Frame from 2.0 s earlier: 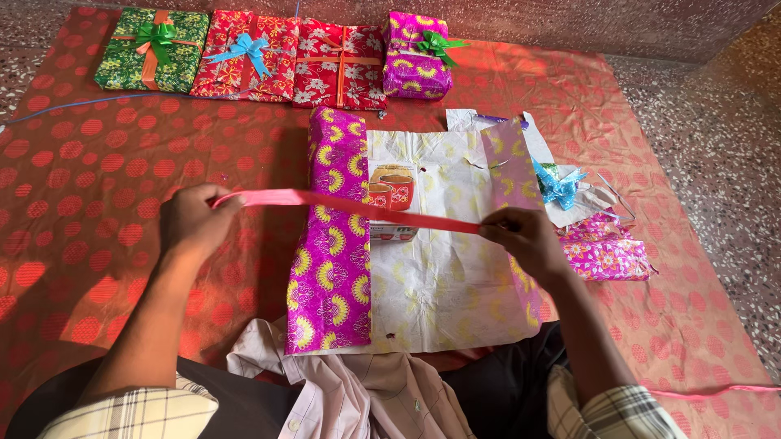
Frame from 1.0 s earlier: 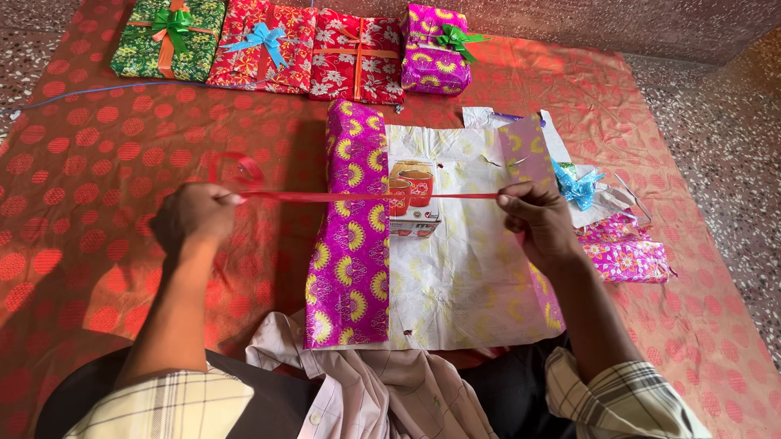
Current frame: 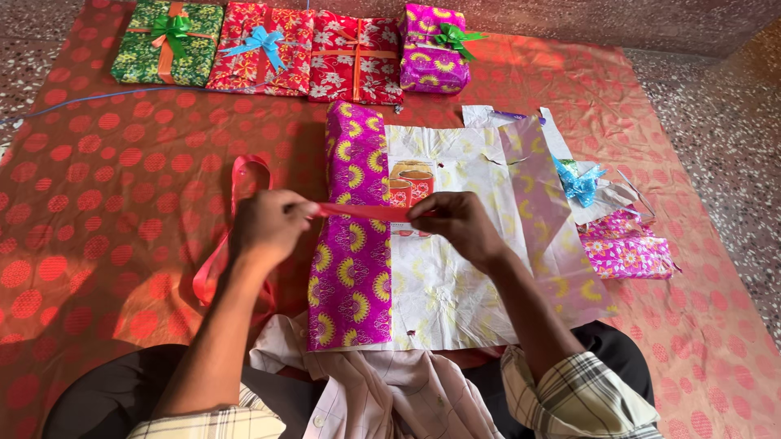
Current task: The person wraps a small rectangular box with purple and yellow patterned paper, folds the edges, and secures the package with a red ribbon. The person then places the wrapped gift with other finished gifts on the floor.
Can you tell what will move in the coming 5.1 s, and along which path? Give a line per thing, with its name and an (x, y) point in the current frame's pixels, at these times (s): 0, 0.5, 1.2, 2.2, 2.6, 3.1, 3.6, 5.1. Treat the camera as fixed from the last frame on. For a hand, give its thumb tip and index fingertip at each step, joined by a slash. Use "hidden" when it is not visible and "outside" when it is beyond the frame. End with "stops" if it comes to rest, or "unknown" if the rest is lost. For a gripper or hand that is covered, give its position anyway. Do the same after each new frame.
red ribbon: (220, 262) (226, 266) (224, 253) (259, 218) stops
purple and yellow wrapping paper: (433, 238) (433, 238) (438, 237) (388, 218) (364, 212) (371, 206) (361, 208) (374, 197)
left hand: (311, 205)/(310, 210) (167, 186)/(181, 194) (149, 225)/(144, 224) (334, 202)/(331, 182) (357, 183)/(366, 176) (346, 183)/(357, 178) (341, 184)/(333, 167) (367, 198)/(380, 177)
right hand: (417, 222)/(411, 218) (533, 207)/(547, 193) (539, 232)/(551, 227) (456, 196)/(459, 193) (390, 186)/(394, 184) (347, 208)/(350, 206) (377, 193)/(387, 183) (395, 187)/(405, 156)

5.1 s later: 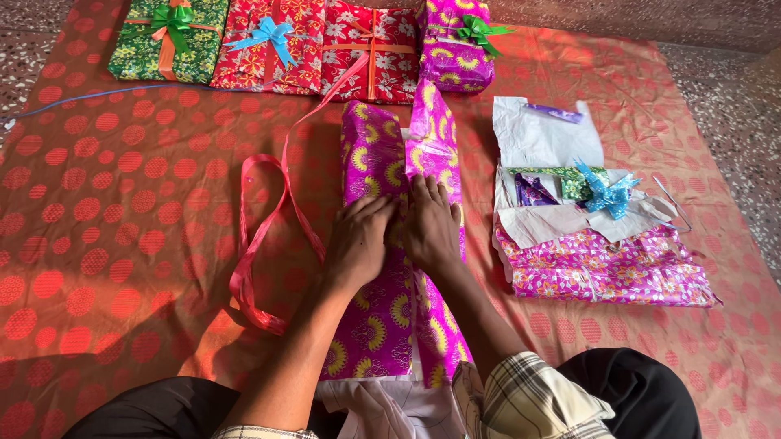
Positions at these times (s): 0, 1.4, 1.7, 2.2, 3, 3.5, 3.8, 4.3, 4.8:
purple and yellow wrapping paper: (397, 244) (396, 246) (397, 244) (396, 248) (393, 255) (398, 250) (400, 248) (386, 228) (314, 226)
left hand: (381, 222)/(395, 198) (384, 224)/(361, 182) (387, 229)/(386, 194) (386, 232)/(383, 195) (377, 230)/(390, 196) (400, 209)/(385, 187) (395, 207)/(330, 156) (377, 192)/(335, 160) (271, 191)/(267, 171)
right hand: (412, 209)/(423, 173) (405, 234)/(401, 211) (406, 236)/(401, 211) (402, 233)/(403, 202) (396, 224)/(405, 223) (397, 224)/(400, 223) (442, 208)/(460, 199) (447, 210)/(444, 202) (403, 174)/(374, 172)

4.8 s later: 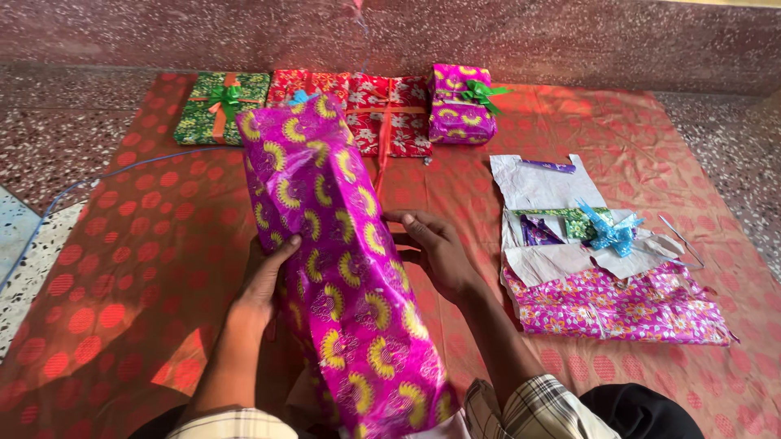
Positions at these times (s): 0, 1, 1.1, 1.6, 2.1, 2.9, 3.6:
red ribbon: (382, 165) (419, 228) (452, 219) (478, 269) (500, 274) (473, 241) (478, 274)
purple and yellow wrapping paper: (338, 266) (352, 265) (375, 271) (403, 284) (421, 293) (391, 296) (390, 302)
left hand: (303, 236)/(299, 220) (309, 244)/(335, 236) (335, 252)/(355, 236) (368, 275)/(359, 232) (386, 296)/(363, 226) (377, 275)/(360, 233) (381, 276)/(353, 238)
right hand: (412, 218)/(388, 217) (426, 289)/(429, 284) (414, 290)/(417, 284) (419, 253)/(415, 257) (422, 257)/(420, 265) (456, 273)/(462, 290) (502, 263)/(509, 274)

